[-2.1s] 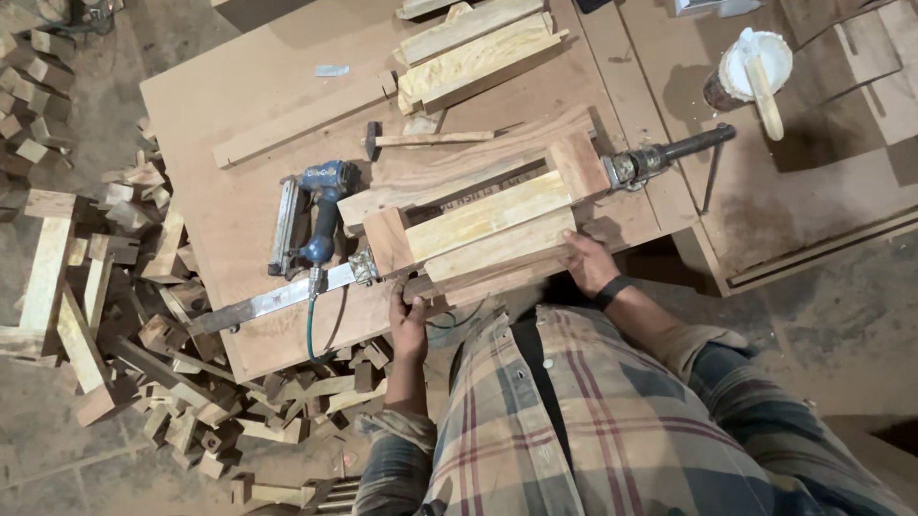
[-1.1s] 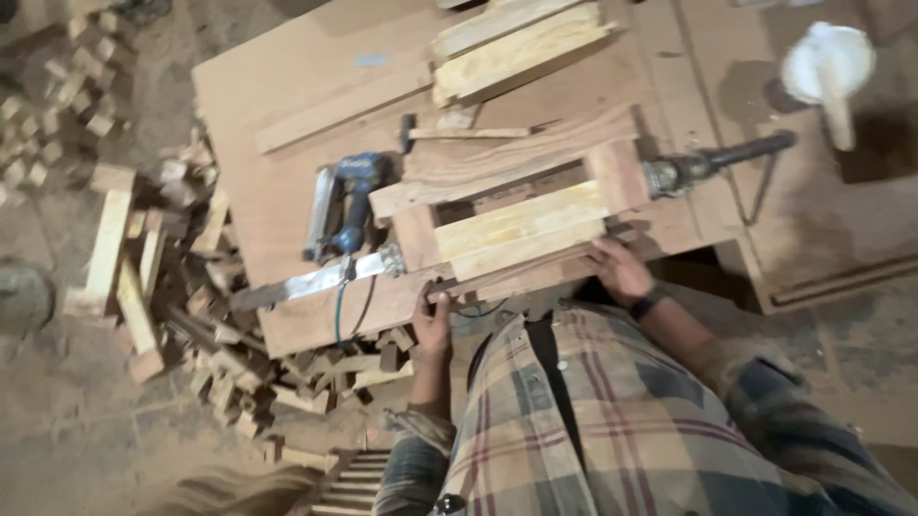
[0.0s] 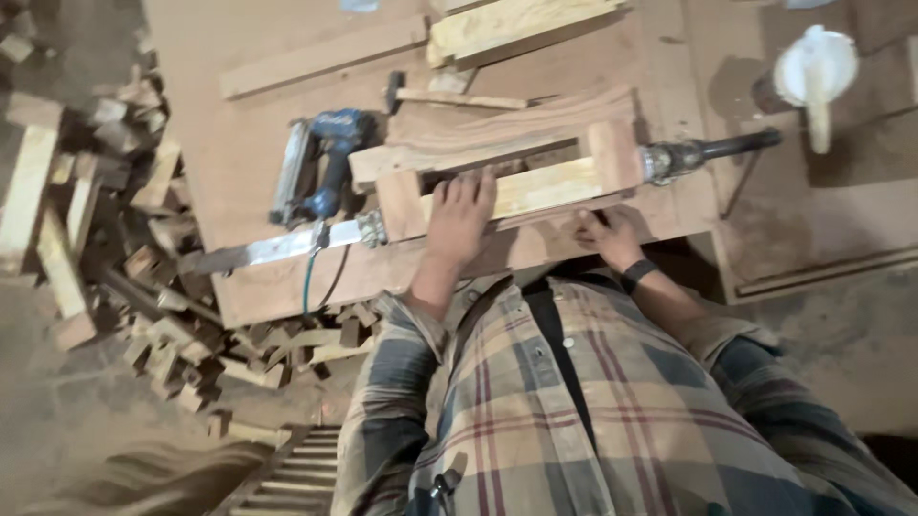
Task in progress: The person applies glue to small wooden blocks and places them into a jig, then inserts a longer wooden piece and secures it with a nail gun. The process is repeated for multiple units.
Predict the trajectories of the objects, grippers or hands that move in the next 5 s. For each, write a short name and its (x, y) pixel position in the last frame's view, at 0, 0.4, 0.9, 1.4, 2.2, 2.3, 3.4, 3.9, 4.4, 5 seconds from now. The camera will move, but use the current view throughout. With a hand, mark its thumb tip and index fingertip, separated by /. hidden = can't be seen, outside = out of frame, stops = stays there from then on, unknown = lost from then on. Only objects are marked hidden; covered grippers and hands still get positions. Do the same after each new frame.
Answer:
wooden-handled hammer: (452, 97) (452, 97) (452, 97) (452, 97) (452, 97) (452, 97) (452, 97) (452, 97) (445, 89) (638, 226)
wooden frame of a yellow rail with two end blocks: (514, 192) (520, 195) (521, 196) (503, 208) (509, 202) (510, 202) (510, 202) (514, 201) (519, 193) (523, 198)
metal bar clamp handle: (742, 182) (743, 182) (744, 181) (746, 180) (773, 174) (782, 201) (799, 177) (757, 135) (718, 96) (718, 96)
left hand: (494, 229)/(489, 168) (510, 229)/(491, 174) (508, 221)/(498, 161) (551, 224)/(545, 161) (548, 205)/(552, 156) (550, 204)/(553, 155) (553, 211)/(553, 158) (555, 199)/(554, 153) (552, 198)/(551, 160) (500, 210)/(493, 138)
right hand: (584, 208)/(583, 210) (618, 217)/(620, 145) (614, 206)/(603, 145) (716, 199)/(769, 174) (741, 88)/(738, 84) (764, 133)/(748, 137) (860, 176)/(806, 154) (717, 2)/(721, 11) (489, 99)/(486, 87) (643, 265)/(662, 254)

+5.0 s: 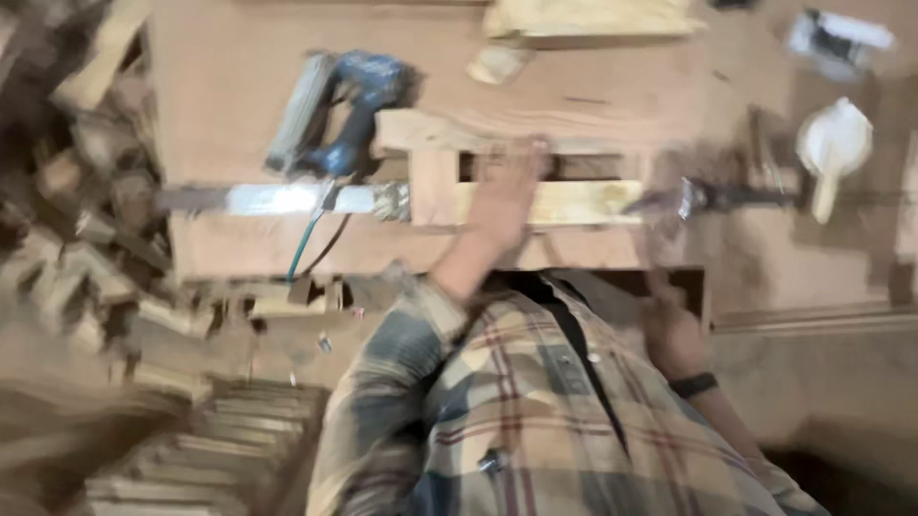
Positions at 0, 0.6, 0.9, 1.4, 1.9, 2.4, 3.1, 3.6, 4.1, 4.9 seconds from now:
wooden-handled hammer: (658, 258) (641, 261) (511, 259) (531, 273) (723, 373) (531, 270) (546, 282) (541, 259) (565, 303) (657, 320)
wooden frame of a yellow rail with two end blocks: (548, 202) (552, 203) (558, 198) (553, 201) (538, 202) (495, 204) (504, 208) (527, 203) (527, 197) (532, 211)
left hand: (524, 210)/(543, 137) (516, 237)/(535, 146) (432, 248)/(428, 137) (465, 225)/(436, 142) (504, 233)/(503, 157) (545, 210)/(510, 194) (550, 213)/(514, 193) (552, 211)/(506, 197) (549, 208)/(507, 192) (557, 195)/(529, 187)
right hand: (649, 294)/(666, 285) (619, 302)/(628, 319) (516, 313)/(531, 320) (540, 312)/(555, 316) (666, 370)/(656, 367) (502, 264)/(489, 263) (524, 265)/(514, 259) (506, 258)/(496, 254) (536, 285)/(517, 277) (605, 310)/(614, 312)

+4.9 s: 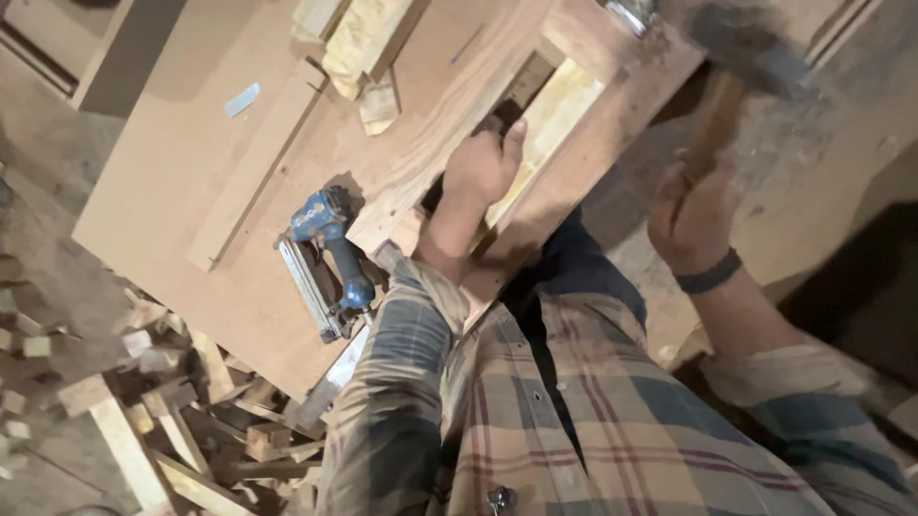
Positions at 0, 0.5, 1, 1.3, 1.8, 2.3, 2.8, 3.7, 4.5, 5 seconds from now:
wooden-handled hammer: (714, 126) (634, 135) (576, 141) (520, 204) (490, 223) (704, 111) outside outside stops
blue pneumatic nail gun: (327, 261) (327, 261) (327, 261) (327, 261) (327, 261) (327, 261) (324, 246) (543, 98) (489, 229) (479, 231)
wooden frame of a yellow rail with two end blocks: (528, 143) (526, 142) (505, 170) (510, 168) (507, 165) (513, 152) (509, 160) stops
thin dark wooden strip: hidden hidden hidden hidden hidden hidden hidden (469, 268) (470, 231) (472, 233)
left hand: (520, 124)/(498, 138) (521, 117)/(509, 100) (464, 244)/(395, 214) (452, 246)/(393, 220) (457, 256)/(383, 222) (462, 260)/(387, 232) (388, 282)/(337, 279) (542, 259)/(522, 241) (543, 207)/(550, 206) (537, 210)/(539, 209)
right hand: (657, 168)/(668, 159) (632, 149)/(633, 127) (597, 197)/(602, 190) (557, 239)/(564, 231) (543, 254)/(558, 238) (705, 143)/(708, 143) outside (552, 137)/(542, 119) (502, 193)/(540, 204) (487, 198)/(523, 204)

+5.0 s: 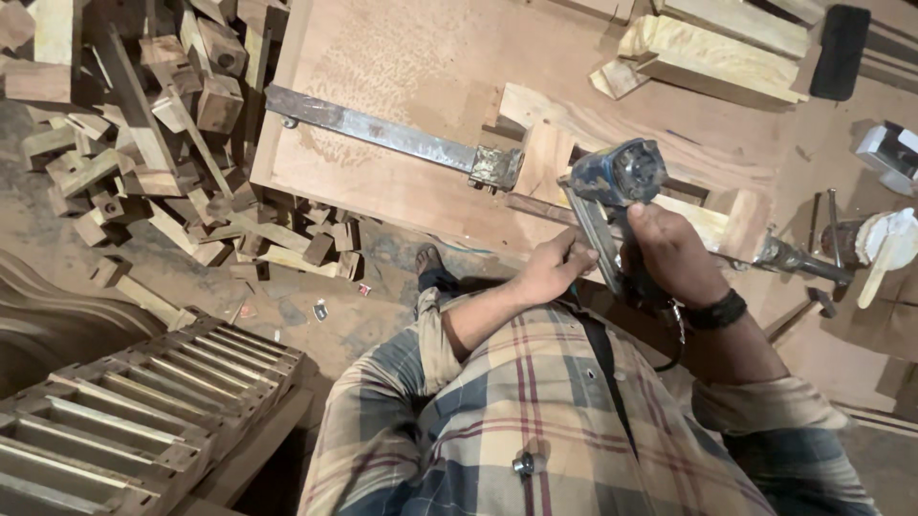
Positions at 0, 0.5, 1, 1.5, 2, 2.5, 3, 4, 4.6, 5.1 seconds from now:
blue pneumatic nail gun: (620, 208) (627, 198) (745, 280) (791, 296) (791, 289) (778, 309) (782, 295) (470, 77) hidden hidden
wooden frame of a yellow rail with two end blocks: (660, 212) (660, 212) (660, 212) (660, 212) (660, 212) (660, 212) (660, 212) (660, 212) (689, 229) (700, 230)
thin dark wooden strip: (545, 209) (548, 211) (601, 228) (637, 240) (637, 240) (637, 240) (637, 240) hidden hidden hidden
metal bar clamp handle: (835, 232) (835, 232) (835, 232) (835, 232) (835, 232) (835, 232) (835, 232) hidden (844, 247) (807, 207)
left hand: (593, 254)/(588, 256) (595, 259)/(595, 226) (597, 271)/(602, 241) (566, 261)/(565, 190) (570, 258)/(567, 188) (569, 258)/(569, 188) (566, 253)/(568, 188) (385, 160)/(387, 146) (602, 252)/(637, 182) (622, 253)/(655, 190)
right hand: (634, 204)/(627, 237) (642, 192)/(628, 233) (769, 280)/(723, 282) (809, 298)/(761, 309) (811, 287)/(763, 304) (800, 310)/(755, 332) (807, 292)/(763, 294) (510, 191)/(513, 177) (756, 275)/(794, 272) (818, 178)/(802, 201)

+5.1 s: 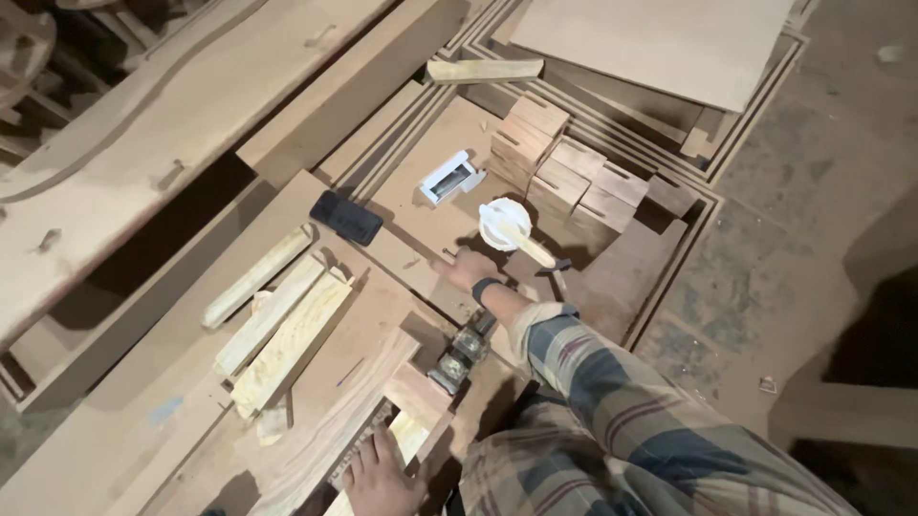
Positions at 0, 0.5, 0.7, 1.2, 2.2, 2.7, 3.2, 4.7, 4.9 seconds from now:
wooden frame of a yellow rail with two end blocks: (394, 451) (402, 439) (404, 440) (404, 436) outside (401, 477) (378, 499) outside (397, 514)
thin dark wooden strip: hidden hidden hidden hidden hidden hidden (436, 491) (460, 473) (465, 471)
metal bar clamp handle: (456, 261) (542, 319) (464, 269) (540, 317) (537, 305) stops
left hand: (426, 463)/(376, 418) (422, 459)/(380, 424) (421, 471)/(375, 421) (425, 455)/(374, 410) (416, 434)/(400, 406) (431, 503)/(387, 460) outside/(350, 494) outside outside
right hand: (427, 261)/(452, 259) (572, 337)/(572, 334) (470, 284)/(483, 277) (564, 320)/(548, 316) (502, 433)/(499, 425) (437, 420)/(423, 417) (433, 453)/(422, 425) (444, 433)/(419, 398) (442, 427)/(420, 393)

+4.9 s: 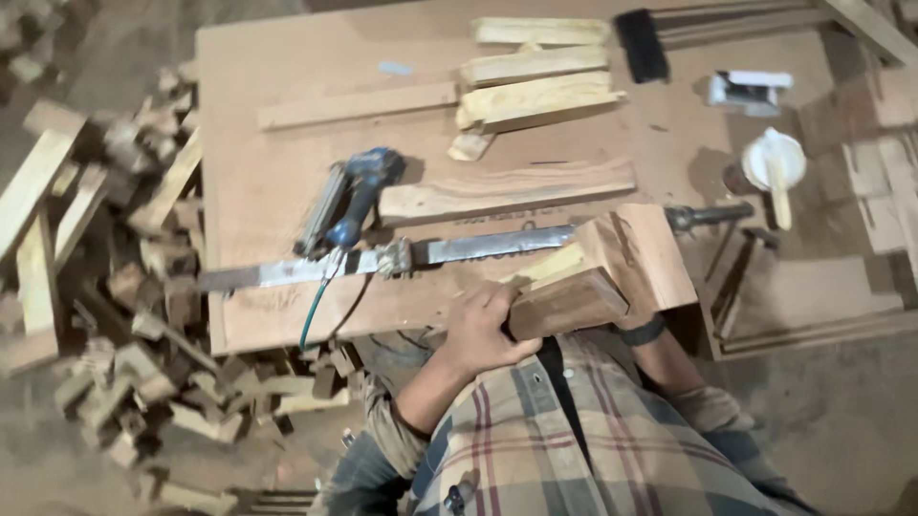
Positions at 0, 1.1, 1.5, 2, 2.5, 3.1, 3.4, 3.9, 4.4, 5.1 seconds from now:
wooden frame of a yellow rail with two end blocks: (581, 262) (657, 240) (324, 224) hidden hidden hidden hidden hidden hidden hidden
pale yellow spacer board: (562, 290) (479, 158) stops
thin dark wooden strip: (568, 307) (491, 135) stops
pair of slotted wooden blocks: (891, 105) (891, 105) (891, 105) (891, 105) (891, 105) (891, 105) (894, 100) (666, 238) (517, 281) (517, 279)
left hand: (536, 341)/(521, 286) (565, 303)/(575, 226) (327, 282)/(316, 258) (318, 218)/(303, 192) (481, 359)/(486, 356) (557, 350)/(552, 351) (546, 328)/(541, 326) (568, 334)/(547, 296) (523, 314)/(476, 283) (514, 311)/(501, 252)
right hand: (599, 258)/(604, 222) (777, 254)/(757, 225) (421, 230)/(414, 225) (479, 292)/(472, 296) (533, 339)/(535, 332) (846, 180)/(874, 174) (852, 115)/outside (694, 284)/(669, 204) (555, 265)/(550, 237) (723, 242)/(732, 232)

